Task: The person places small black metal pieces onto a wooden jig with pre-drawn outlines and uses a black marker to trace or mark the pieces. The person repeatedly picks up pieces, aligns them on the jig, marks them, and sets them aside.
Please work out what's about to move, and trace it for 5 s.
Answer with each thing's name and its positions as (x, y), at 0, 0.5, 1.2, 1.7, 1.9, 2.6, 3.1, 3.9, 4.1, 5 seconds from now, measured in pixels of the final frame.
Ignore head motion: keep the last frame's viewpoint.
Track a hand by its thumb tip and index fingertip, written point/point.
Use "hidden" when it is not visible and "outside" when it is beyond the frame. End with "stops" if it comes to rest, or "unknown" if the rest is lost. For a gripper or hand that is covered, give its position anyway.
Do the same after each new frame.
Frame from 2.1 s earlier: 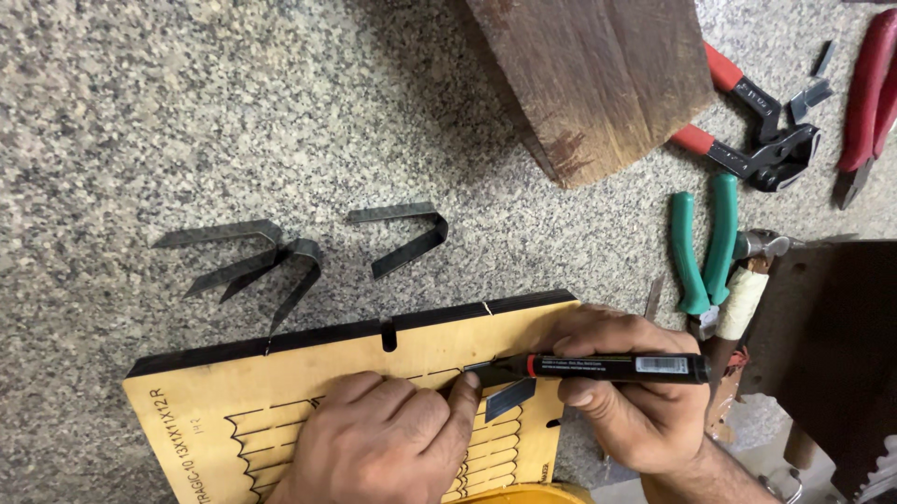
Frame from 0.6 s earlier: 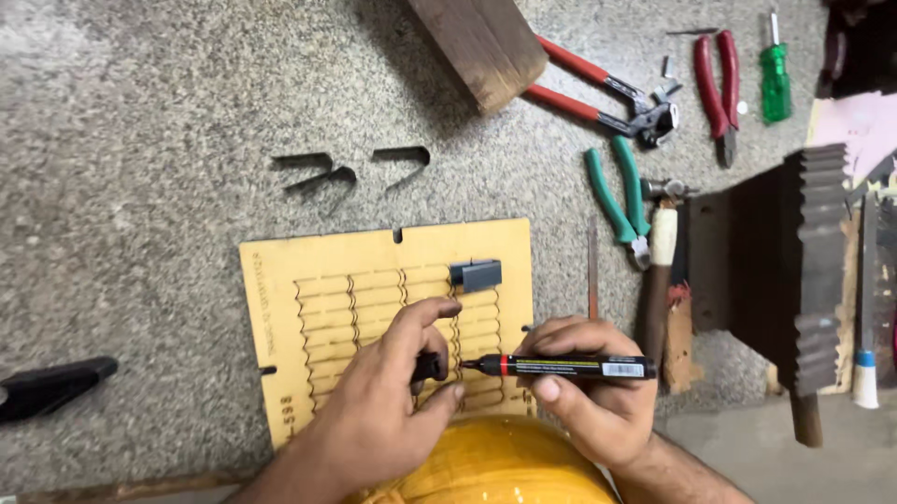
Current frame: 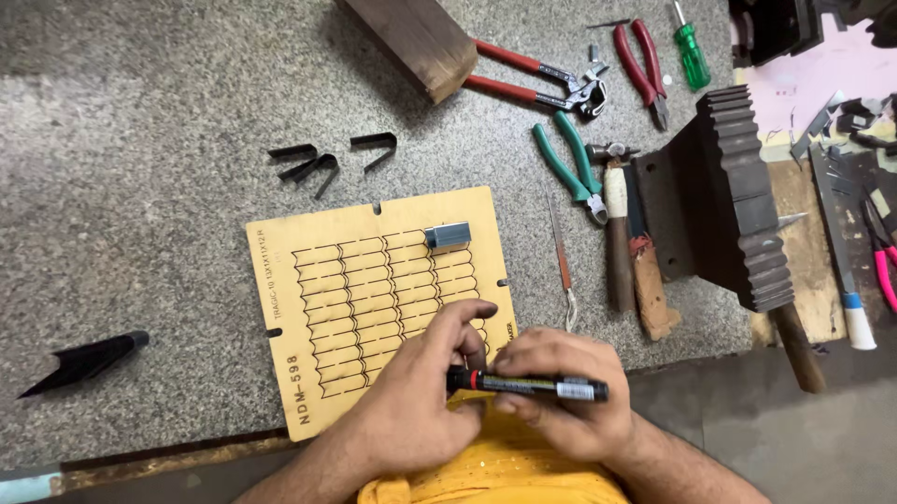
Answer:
black permanent marker: (535, 385) (554, 444) (573, 292) (521, 218) (505, 194) stops
black marker cap: (457, 378) (476, 414) (542, 333) (539, 266) hidden hidden hidden hidden hidden hidden
bent dark metal strip: (448, 235) (448, 235) (448, 235) (448, 235) (448, 235) (427, 223) (422, 160) (421, 149) (417, 146) (404, 147)
bent dark metal strip: (294, 158) (294, 158) (294, 158) (294, 158) (294, 158) (294, 158) (294, 158) (294, 158) (294, 158) (282, 202)
left hand: (469, 409)/(485, 313) (488, 456)/(517, 351) (415, 365)/(405, 307) (313, 349)/(293, 311) (267, 355)/(241, 321) (249, 347)/(224, 318) (267, 325)/(251, 314) (276, 236)/(242, 201) (295, 182)/(269, 121) (293, 224)/(275, 184)
right hand: (502, 407)/(506, 368) (509, 448)/(521, 416) (552, 291)/(557, 263) (515, 223)/(534, 194) (510, 212)/(529, 183) (455, 253)/(458, 210) (448, 176)/(447, 168) (435, 165)/(437, 142) (423, 164)/(420, 120) (414, 165)/(405, 128)

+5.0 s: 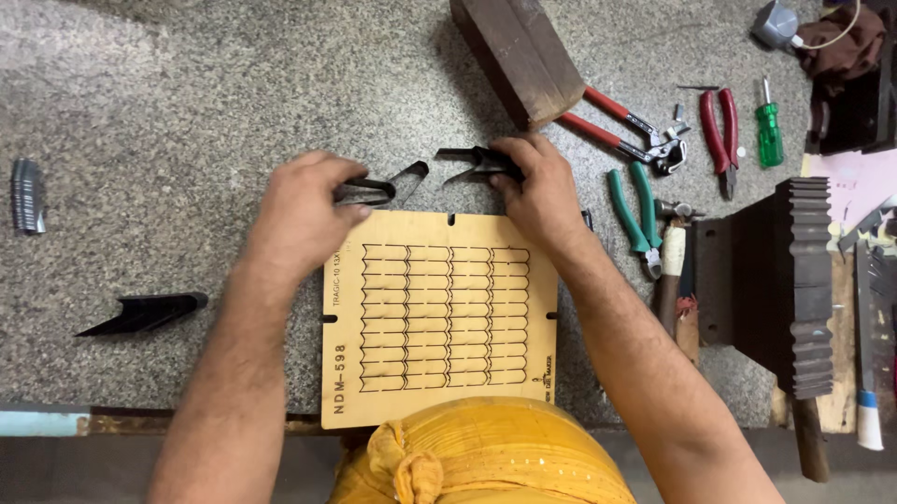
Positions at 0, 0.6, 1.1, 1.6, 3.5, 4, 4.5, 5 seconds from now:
bent dark metal strip: (491, 162) (482, 161) (457, 162) (477, 157) (464, 148) stops
bent dark metal strip: (409, 176) (441, 165) (445, 163) (460, 158) (453, 149) stops
bent dark metal strip: (366, 192) (424, 165) (438, 162) (451, 157) (447, 148) stops
nested stack of black metal strips: (146, 312) (146, 312) (146, 312) (146, 312) (146, 312) (146, 312) (168, 282) (229, 246)
left hand: (370, 214)/(361, 172) (418, 187)/(414, 137) (392, 193)/(383, 117) (430, 189)/(412, 108) unknown
right hand: (494, 182)/(496, 145) (480, 179)/(479, 144) (504, 205)/(512, 166) (486, 202)/(502, 139) (520, 311)/(521, 294) (519, 308)/(520, 288) (512, 327)/(512, 309) (512, 328)/(512, 310)

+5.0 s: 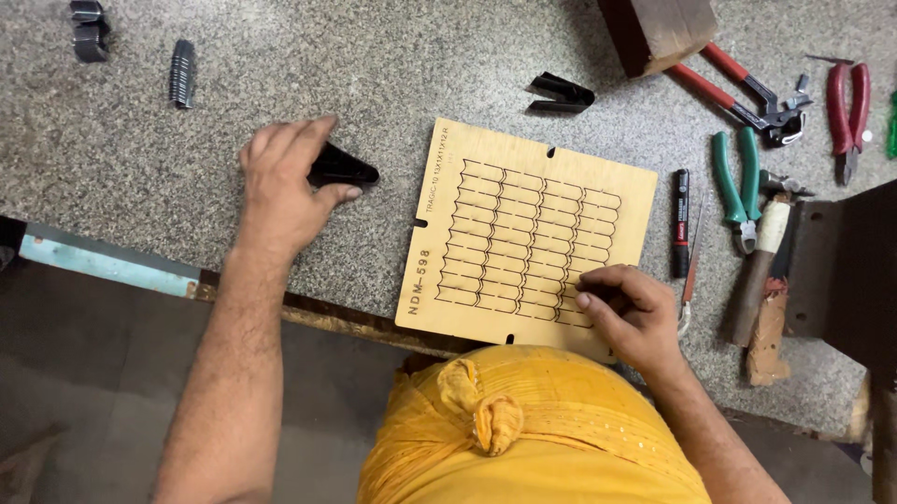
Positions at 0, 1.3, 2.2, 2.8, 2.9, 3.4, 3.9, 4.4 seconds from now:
black permanent marker: (681, 220) (681, 220) (681, 220) (681, 220) (681, 220) (681, 220) (669, 239) (721, 244)
black marker cap: (680, 263) (680, 263) (680, 263) (680, 263) (680, 263) (676, 280) (672, 296) (702, 295)
nested stack of black metal strips: (336, 167) (331, 185) (343, 188) stops
bent dark metal strip: hidden (362, 191) (564, 255) (643, 264) (647, 262) (640, 250) (644, 241) (637, 234)
left hand: (359, 198)/(330, 122) (340, 205)/(321, 170) (476, 262)/(467, 240) (564, 293)/(567, 267) (570, 288)/(571, 268) (573, 255)/(573, 245) (575, 243)/(573, 237) (574, 236)/(572, 231)
right hand: (583, 298)/(587, 281) (383, 214)/(390, 181) (580, 279)/(584, 259) (617, 301)/(638, 267) (609, 298)/(623, 263) (597, 278)/(614, 249) (667, 260)/(699, 243) (716, 254)/(708, 242)

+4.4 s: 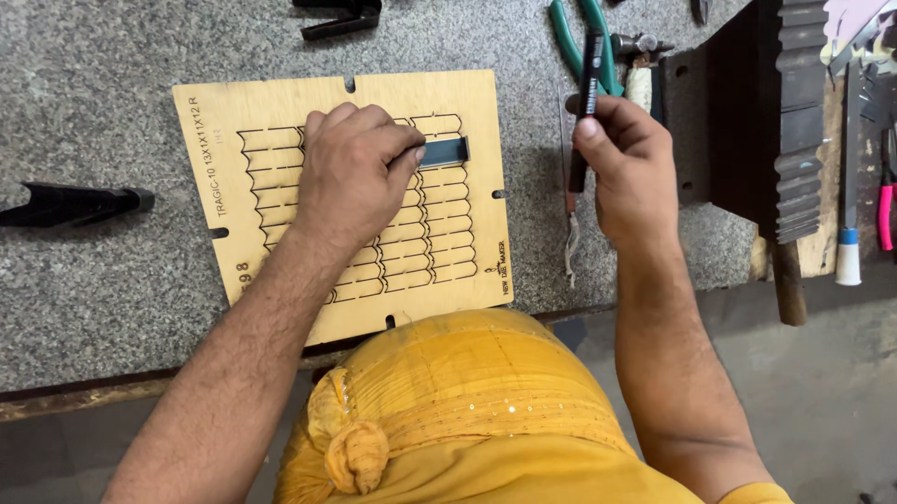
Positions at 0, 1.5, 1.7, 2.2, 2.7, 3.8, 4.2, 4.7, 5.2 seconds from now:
black permanent marker: (586, 106) (570, 313) (582, 335) (819, 219) (516, 136) (514, 121) stops
black marker cap: (577, 174) (481, 310) (486, 329) (279, 230) (383, 160) hidden hidden hidden hidden
left hand: (420, 153)/(417, 147) (473, 320)/(476, 301) (483, 343)/(481, 322) (296, 255)/(303, 224) (421, 156)/(411, 144) (426, 156)/(420, 149) stops
right hand: (581, 121)/(572, 107) (537, 320)/(542, 294) (556, 348)/(560, 315) (765, 222)/(768, 180) (473, 181)/(479, 139) (469, 162)/(480, 128) stops

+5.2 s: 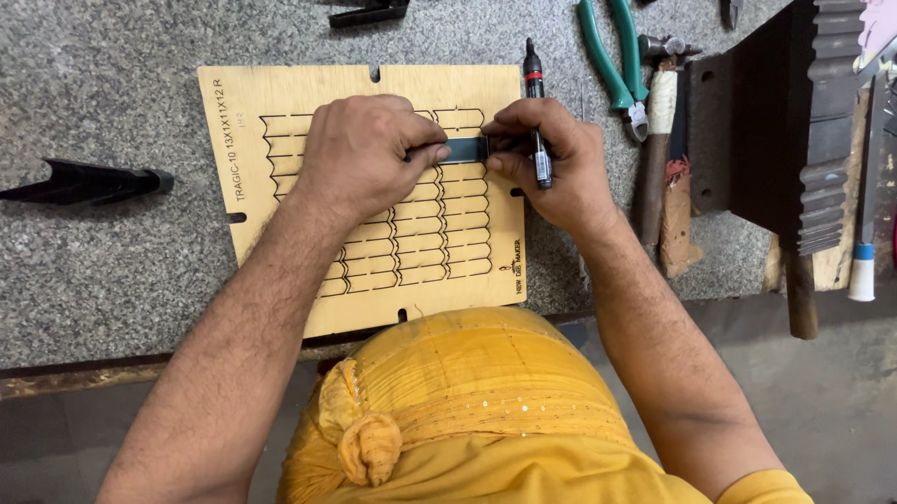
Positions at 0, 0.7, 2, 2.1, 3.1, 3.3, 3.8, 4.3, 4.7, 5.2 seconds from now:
black permanent marker: (537, 115) (558, 131) (526, 134) (525, 133) (528, 135) (526, 132) (575, 113) (527, 129) (544, 127) (546, 121)
left hand: (448, 154)/(437, 147) (449, 157)/(433, 152) (448, 154)/(433, 149) (449, 154)/(434, 149) (450, 155)/(433, 150) (448, 155)/(434, 150) (449, 155)/(433, 150) (447, 156)/(434, 148) (429, 160)/(413, 122) outside
right hand: (486, 158)/(500, 121) (522, 150)/(523, 124) (485, 150)/(489, 137) (484, 151)/(489, 137) (488, 156)/(491, 139) (486, 152)/(491, 135) (532, 126)/(535, 104) (483, 166)/(497, 115) (497, 156)/(511, 107) (497, 154)/(515, 100)

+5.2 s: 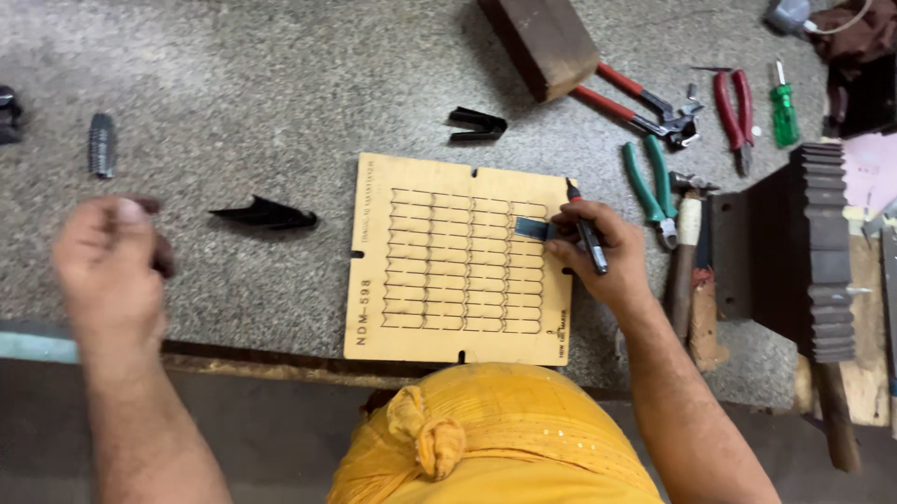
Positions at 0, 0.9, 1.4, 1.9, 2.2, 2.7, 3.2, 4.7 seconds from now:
nested stack of black metal strips: (266, 216) (266, 216) (266, 216) (276, 218) (282, 218) (287, 220) (299, 222) (299, 222)
small bunch of bent metal strips: hidden hidden hidden hidden hidden (241, 227) (218, 205) (415, 223)
left hand: (139, 198)/(156, 206) (326, 127)/(340, 75) (231, 217)/(204, 159) (275, 236)/(263, 205) (269, 233)/(261, 211) (234, 238)/(230, 220) (218, 215)/(217, 209) (394, 223)/(383, 207)

